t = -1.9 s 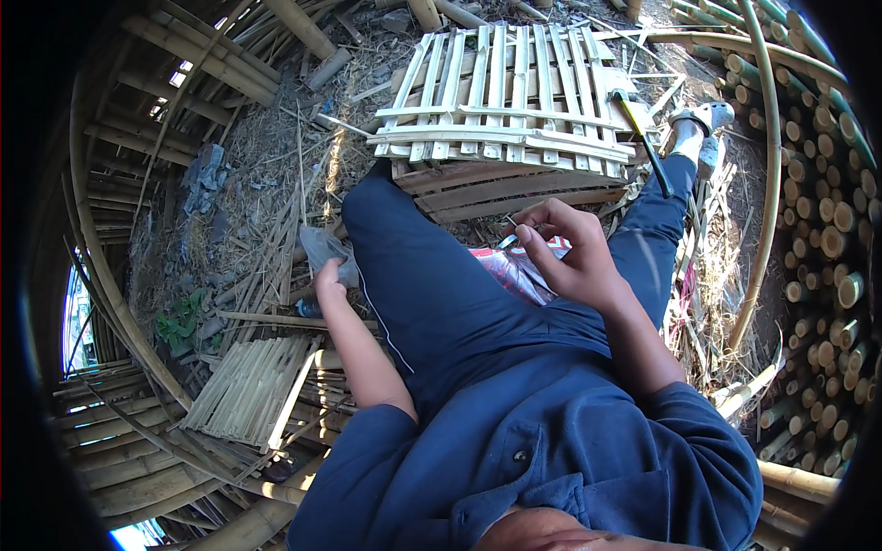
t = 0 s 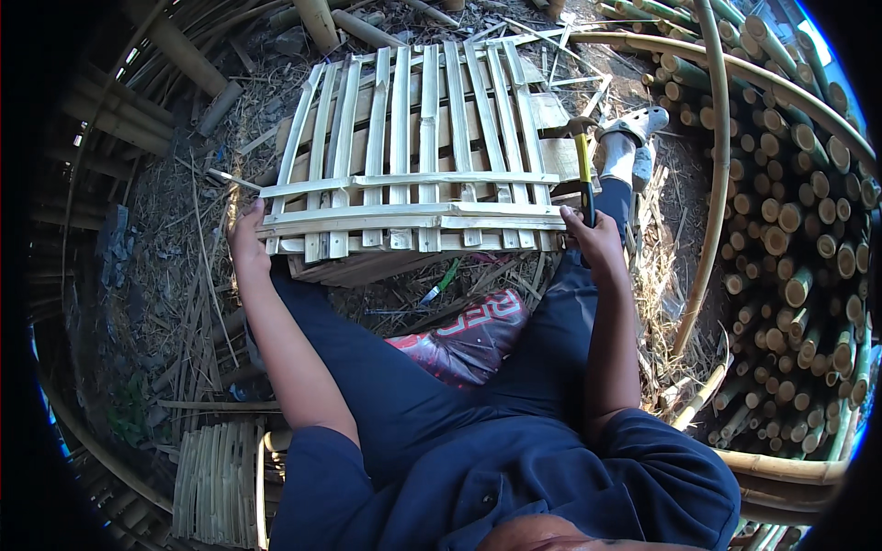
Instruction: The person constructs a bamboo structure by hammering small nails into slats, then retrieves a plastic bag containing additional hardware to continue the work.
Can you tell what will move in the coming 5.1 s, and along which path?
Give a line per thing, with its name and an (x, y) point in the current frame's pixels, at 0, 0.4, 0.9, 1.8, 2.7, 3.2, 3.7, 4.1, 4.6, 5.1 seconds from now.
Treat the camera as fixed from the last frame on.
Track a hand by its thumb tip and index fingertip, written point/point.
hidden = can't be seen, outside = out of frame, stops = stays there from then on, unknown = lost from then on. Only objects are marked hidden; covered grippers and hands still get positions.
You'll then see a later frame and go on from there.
bamboo slat panel: (413, 152) (419, 152) (416, 150) (419, 149) (417, 135) (441, 120) (430, 131) (437, 127) stops
yellow and black claw hammer: (584, 165) (579, 127) (580, 127) (583, 145) (610, 110) (601, 96) (647, 122) (571, 182) (560, 170) (570, 158)
left hand: (257, 201)/(260, 198) (262, 195)/(264, 193) (277, 194)/(279, 191) (271, 201)/(272, 199) (268, 192)/(269, 187) (342, 214)/(345, 215) (277, 186)/(280, 184) (311, 158)/(320, 153) (330, 151)/(339, 148) (338, 153)/(346, 150)
right hand: (562, 208)/(570, 222) (556, 174)/(567, 180) (550, 170)/(565, 171) (554, 211)/(563, 202) (582, 164)/(597, 159) (594, 131)/(601, 126) (616, 129)/(610, 146) (515, 181)/(534, 194) (505, 174)/(516, 180) (508, 161)/(533, 175)

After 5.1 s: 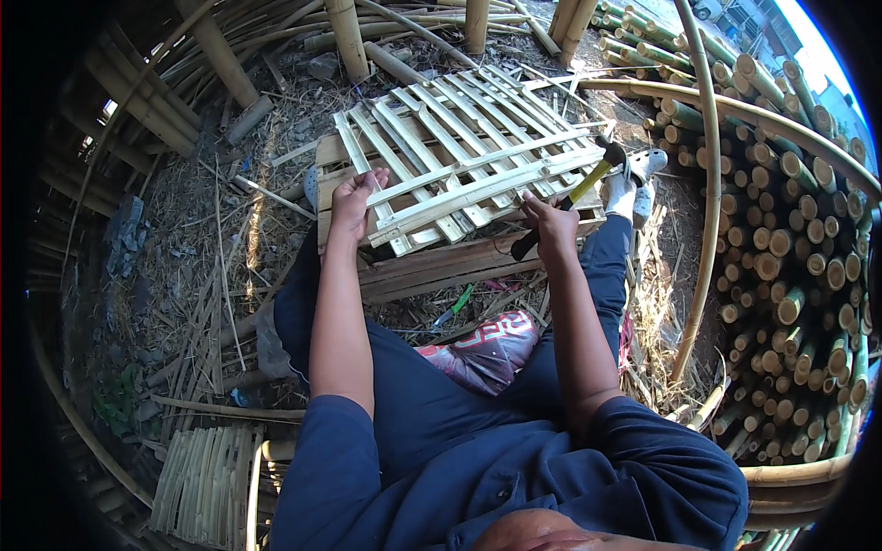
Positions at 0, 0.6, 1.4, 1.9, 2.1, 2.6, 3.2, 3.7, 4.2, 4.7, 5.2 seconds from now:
bamboo slat panel: (466, 156) (467, 146) (446, 160) (438, 166) (442, 168) (434, 170) (438, 168) (447, 153) (451, 162) (458, 163) (459, 154)
yellow and black claw hammer: (579, 190) (596, 172) (593, 153) (580, 147) (582, 174) (569, 238) (576, 235) (608, 197) (635, 193) (632, 191) (651, 171)
left hand: (372, 173)/(379, 171) (386, 163)/(391, 164) (419, 223)/(422, 224) (427, 257)/(422, 259) (368, 224)/(367, 226) (297, 187)/(296, 189) (299, 188)/(297, 189) (301, 178)/(298, 179) (302, 187)/(307, 187) (319, 192)/(322, 191) (329, 186)/(327, 190)
right hand: (526, 191)/(547, 204) (546, 169)/(567, 181) (553, 158)/(577, 165) (555, 177)/(561, 176) (556, 203)/(564, 210) (522, 257)/(535, 259) (526, 259)/(544, 265) (559, 221)/(581, 225) (603, 217)/(602, 211) (597, 218)/(598, 214) (609, 191)/(620, 189)

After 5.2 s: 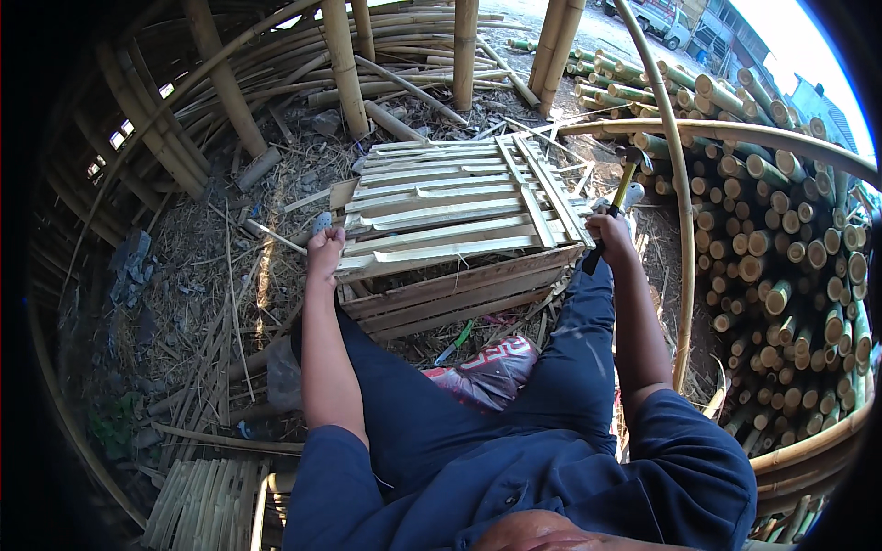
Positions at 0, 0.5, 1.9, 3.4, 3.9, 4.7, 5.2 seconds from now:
bamboo slat panel: (455, 197) (451, 176) (453, 208) (447, 215) (437, 216) (432, 221) (445, 215)
yellow and black claw hammer: (620, 196) (623, 183) (611, 210) (550, 232) (560, 211) (546, 227) (543, 234)
left hand: (341, 228)/(340, 232) (335, 232)/(337, 234) (362, 286)/(361, 291) (340, 224)/(339, 228) (331, 237)/(330, 241) (324, 245)/(324, 248) (491, 212)/(487, 210)
right hand: (586, 219)/(596, 216) (591, 197)/(601, 197) (581, 220)/(587, 232) (508, 246)/(528, 255) (520, 226)/(536, 230) (522, 248)/(534, 260) (523, 250)/(537, 271)

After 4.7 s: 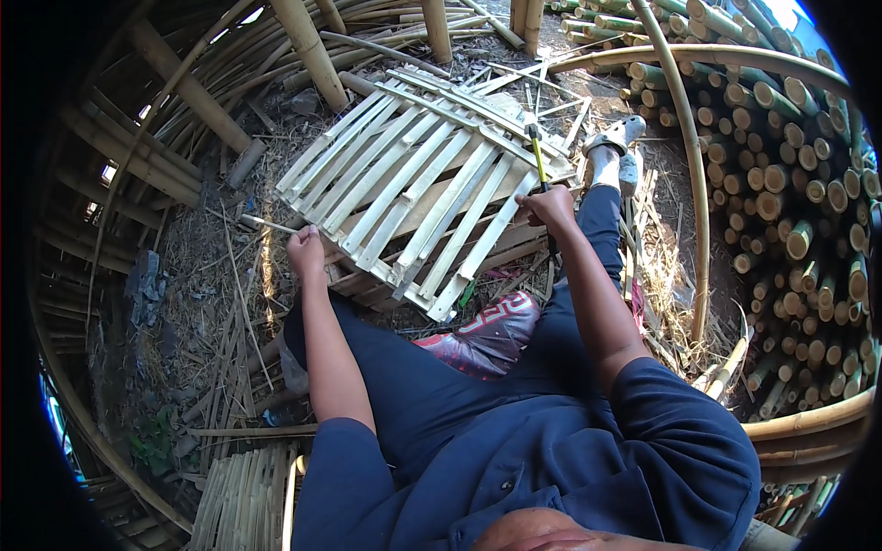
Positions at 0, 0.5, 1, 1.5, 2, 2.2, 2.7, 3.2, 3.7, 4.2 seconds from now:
bamboo slat panel: (416, 182) (426, 174) (438, 167) stops
yellow and black claw hammer: (542, 172) (539, 181) (536, 188) (571, 162) (550, 159) stops
left hand: (314, 224)/(315, 227) (475, 164)/(471, 162) (508, 164)/(509, 164) (505, 164)/(508, 163) (532, 162)/(530, 156) (538, 161)/(534, 155) (534, 164)/(530, 158) (530, 159)/(525, 145) (537, 168)/(537, 159) (539, 168)/(540, 159)
right hand: (517, 197)/(532, 209) (518, 199)/(536, 220) (515, 205)/(527, 227) (548, 167)/(554, 200) (534, 175)/(546, 194) stops

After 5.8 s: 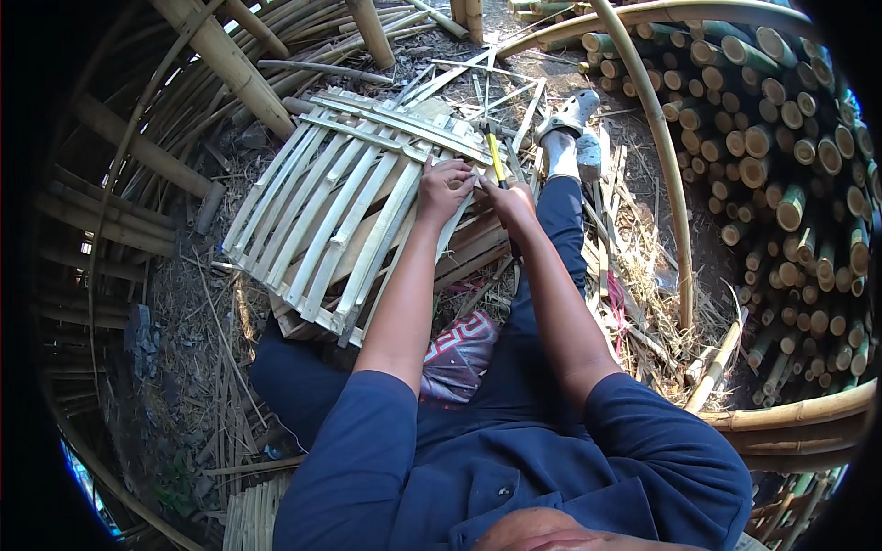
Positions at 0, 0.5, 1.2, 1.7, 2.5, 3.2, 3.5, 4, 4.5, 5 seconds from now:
yellow and black claw hammer: (498, 163) (488, 188) (479, 196) (475, 196) (471, 193) (472, 198) (473, 195) (478, 194) (474, 195) (469, 202)
left hand: (473, 178)/(470, 177) (452, 187)/(446, 192) stops
right hand: (478, 178)/(486, 199) (489, 205)/(493, 195) (494, 225)/(484, 192) (492, 220)/(477, 190) (493, 225)/(475, 192) (494, 231)/(474, 196) (494, 229)/(476, 195) (491, 228)/(480, 197) (487, 229)/(475, 199) (484, 232)/(471, 198)

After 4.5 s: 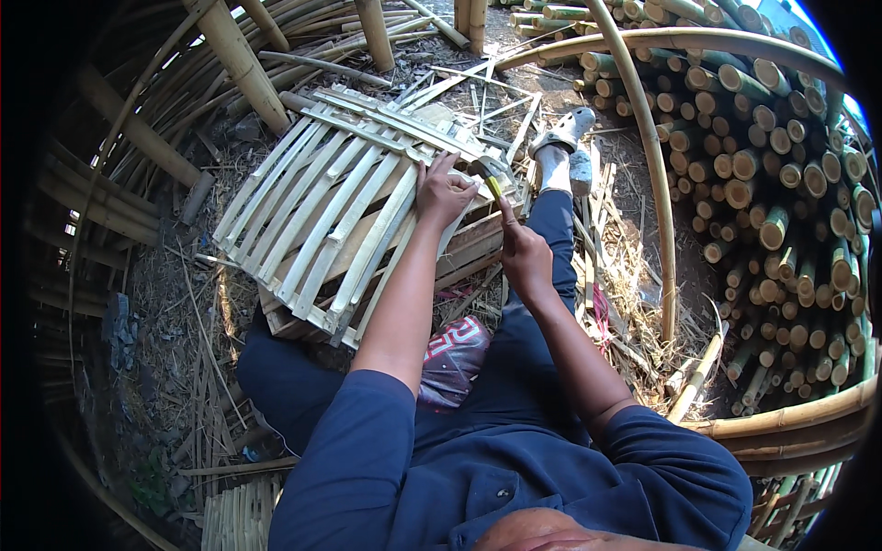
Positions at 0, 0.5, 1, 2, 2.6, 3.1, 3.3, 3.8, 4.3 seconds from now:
yellow and black claw hammer: (499, 194) (493, 199) (498, 193) (498, 197) (499, 195) (495, 195) (493, 198) (499, 198) (505, 178)
left hand: (477, 187)/(468, 189) (476, 185)/(467, 187) (477, 184)/(469, 187) (477, 184)/(467, 188) (477, 185)/(467, 188) (476, 184)/(466, 187) (476, 185)/(467, 187) (475, 184)/(466, 186) (447, 174)/(458, 168)
right hand: (507, 229)/(500, 197) (503, 231)/(497, 196) (507, 230)/(502, 195) (509, 228)/(503, 195) (509, 231)/(502, 194) (510, 234)/(502, 196) (508, 238)/(498, 200) (503, 233)/(503, 199) (489, 190)/(515, 180)

